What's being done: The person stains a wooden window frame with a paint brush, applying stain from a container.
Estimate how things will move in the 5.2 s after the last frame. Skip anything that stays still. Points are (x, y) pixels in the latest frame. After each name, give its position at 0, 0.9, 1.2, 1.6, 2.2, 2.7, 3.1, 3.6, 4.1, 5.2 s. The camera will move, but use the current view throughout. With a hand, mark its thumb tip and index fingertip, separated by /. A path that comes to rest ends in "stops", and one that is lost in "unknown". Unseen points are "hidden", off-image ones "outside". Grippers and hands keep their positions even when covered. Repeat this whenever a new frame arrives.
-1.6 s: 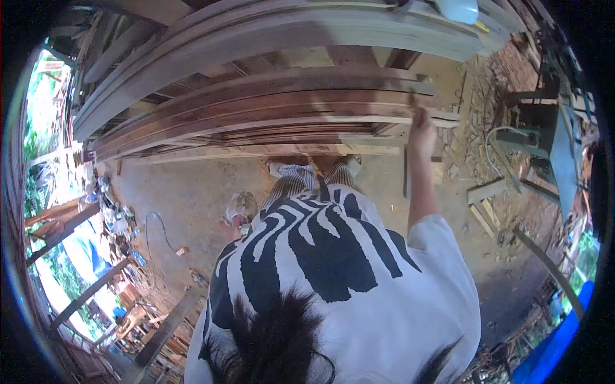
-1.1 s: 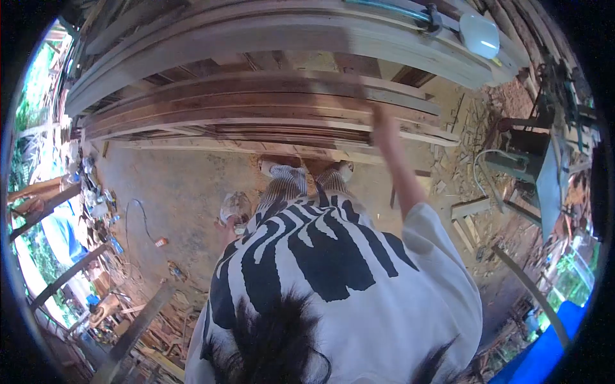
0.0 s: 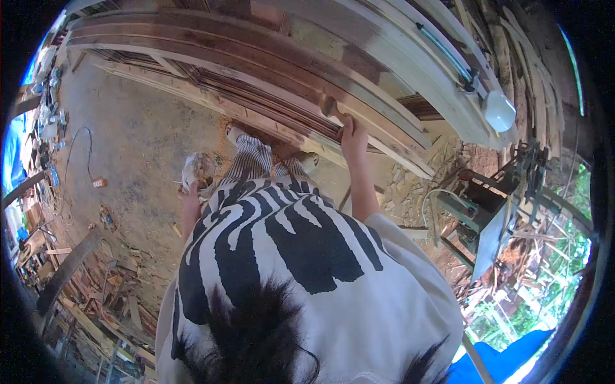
wooden-handled paint brush: (332, 108) (335, 67) (335, 77) (336, 94) (337, 114) (220, 59) (264, 28) (229, 10) hidden (203, 61)
white plastic stain container: (199, 171) (194, 161) (184, 147) (163, 130) (157, 162) (151, 157) (151, 163) (149, 178) (160, 199) (107, 163)
left hand: (194, 180)/(183, 185) (189, 170)/(178, 172) (177, 156)/(170, 160) (158, 137)/(152, 140) (151, 164)/(146, 172) (142, 163)/(145, 165) (143, 166)/(152, 170) (141, 189)/(150, 192) (155, 206)/(165, 210) (100, 167)/(104, 175)
right hand: (355, 119)/(355, 118) (337, 47)/(338, 52) (319, 37)/(325, 42) (330, 71)/(335, 71) (339, 108)/(344, 112) (232, 55)/(236, 58) (272, 24)/(280, 25) (231, 0)/(241, 3) (207, 22)/(216, 19) (205, 61)/(207, 61)

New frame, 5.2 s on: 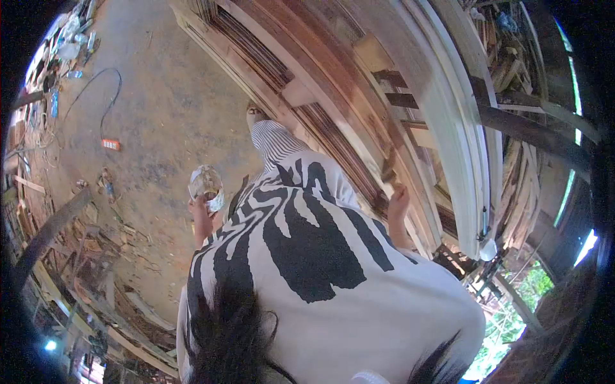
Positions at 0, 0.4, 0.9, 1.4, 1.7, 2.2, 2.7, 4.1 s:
wooden-handled paint brush: (390, 179) (277, 39) (367, 55) outside outside (308, 11) outside (376, 141)
white plastic stain container: (206, 187) (164, 155) (154, 150) (125, 93) (117, 94) (110, 89) (120, 83) (133, 77)
left hand: (201, 192)/(191, 195) (158, 161)/(158, 163) (152, 152)/(153, 161) (116, 95)/(117, 103) (108, 92)/(109, 102) (102, 87)/(104, 96) (112, 88)/(111, 95) (138, 79)/(137, 72)
right hand: (395, 183)/(394, 182) (300, 54)/(299, 51) (368, 66)/(371, 63) outside outside (335, 11)/(335, 11) outside (372, 140)/(370, 145)

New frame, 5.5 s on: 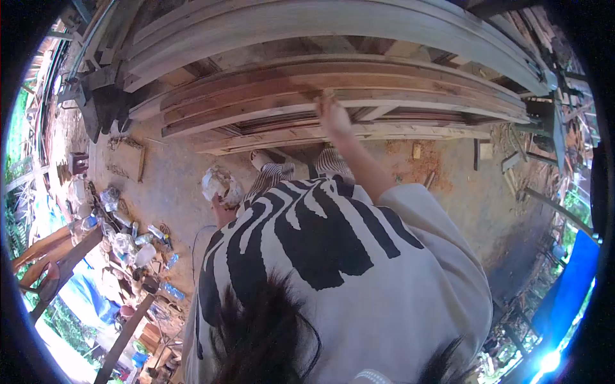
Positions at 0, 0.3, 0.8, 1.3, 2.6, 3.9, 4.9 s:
wooden-handled paint brush: (312, 94) (225, 101) (312, 99) (139, 144) (166, 103) (139, 115) (274, 117)
white plastic stain container: (222, 187) (194, 204) (184, 209) (187, 235) (184, 220) (202, 237) (182, 200)
left hand: (241, 204)/(219, 192) (190, 210)/(201, 207) (177, 213)/(186, 214) (193, 241)/(188, 242) (181, 226)/(186, 229) (198, 240)/(204, 249) (179, 201)/(175, 209)
right hand: (318, 105)/(322, 100) (231, 109)/(239, 110) (313, 89)/(317, 91) (141, 152)/(144, 149) (175, 105)/(178, 105) (142, 95)/(146, 102) (286, 97)/(283, 96)

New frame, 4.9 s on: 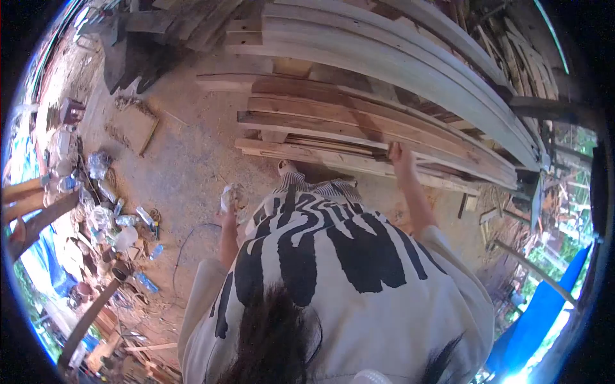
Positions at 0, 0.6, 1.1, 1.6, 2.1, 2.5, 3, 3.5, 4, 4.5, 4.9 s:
wooden-handled paint brush: (383, 154) (232, 39) (232, 45) (302, 178) (377, 247) (350, 280) (244, 237) (128, 202) (97, 168) (123, 63) (135, 11)
white plastic stain container: (232, 199) (241, 230) (246, 238) (280, 168) (357, 223) (332, 256) (241, 239) (122, 212) (92, 176) (113, 68) (128, 12)
left hand: (232, 200)/(216, 207) (241, 229)/(229, 230) (240, 242)/(233, 247) (271, 179)/(263, 166) (352, 225)/(346, 197) (323, 261)/(323, 239) (230, 249)/(227, 226) (117, 223)/(115, 210) (79, 188)/(89, 175) (82, 85)/(93, 84) (105, 53)/(116, 42)
right hand: (401, 143)/(397, 140) (215, 22)/(226, 19) (222, 42)/(226, 35) (321, 171)/(322, 166) (394, 254)/(395, 253) (359, 288)/(360, 286) (336, 258)/(328, 264) (180, 208)/(187, 202) (100, 177)/(107, 164) (113, 73)/(116, 79) (124, 23)/(114, 40)

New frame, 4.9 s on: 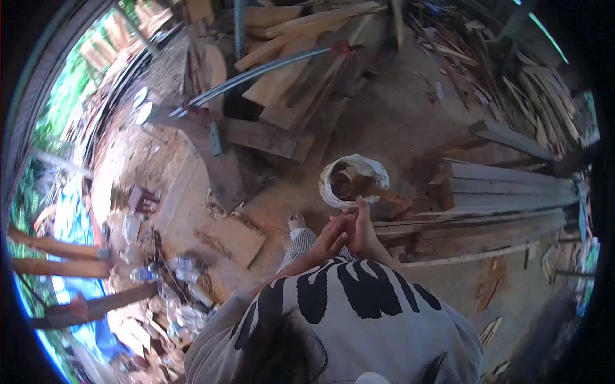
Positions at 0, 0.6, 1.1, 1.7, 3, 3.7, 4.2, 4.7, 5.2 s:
wooden-handled paint brush: (369, 187) (390, 139) (397, 151) (437, 115) (514, 106) (529, 122) (538, 130) (558, 135) (548, 129)
white plastic stain container: (353, 181) (368, 128) (384, 135) (427, 105) (438, 54) (472, 64) (491, 76) (504, 80) (513, 89)
left hand: (343, 232)/(347, 218) (322, 173)/(329, 158) (334, 142)/(343, 132) (418, 94)/(417, 90) (434, 46)/(428, 42) (470, 54)/(466, 54) (493, 71)/(490, 73) (506, 74)/(503, 78) (515, 83)/(513, 89)
right hand: (360, 200)/(335, 210) (376, 137)/(358, 135) (383, 143)/(384, 151) (434, 112)/(447, 118) (517, 108)/(514, 111) (542, 124)/(540, 126) (540, 130)/(539, 132) (562, 137)/(560, 139) (555, 134)/(552, 135)

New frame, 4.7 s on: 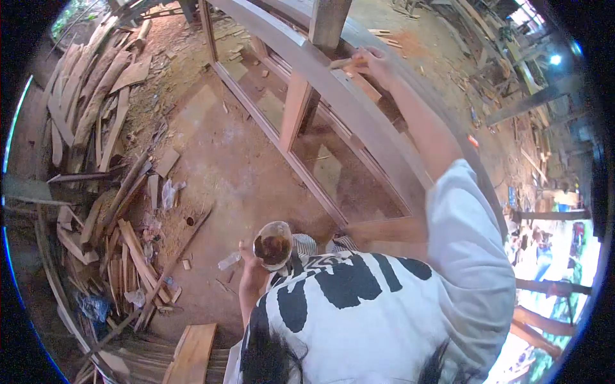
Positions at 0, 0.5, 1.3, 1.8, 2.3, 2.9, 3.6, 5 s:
wooden-handled paint brush: (348, 63) (381, 113) (420, 158) (461, 278) (415, 209) (400, 189) (442, 240) (338, 62)
white plastic stain container: (273, 245) (267, 214) (299, 206) (310, 215) (295, 223) (295, 223) (277, 221) (223, 159)
left hand: (258, 253)/(249, 244) (249, 218)/(248, 208) (285, 203)/(288, 191) (300, 214)/(294, 194) (284, 224)/(279, 209) (287, 230)/(286, 220) (265, 224)/(267, 225) (213, 162)/(208, 162)
right hand: (359, 51)/(354, 55) (401, 95)/(394, 102) (403, 187)/(405, 183) (451, 274)/(452, 273) (402, 231)/(404, 223) (385, 216)/(388, 213) (423, 249)/(428, 243) (352, 42)/(349, 51)

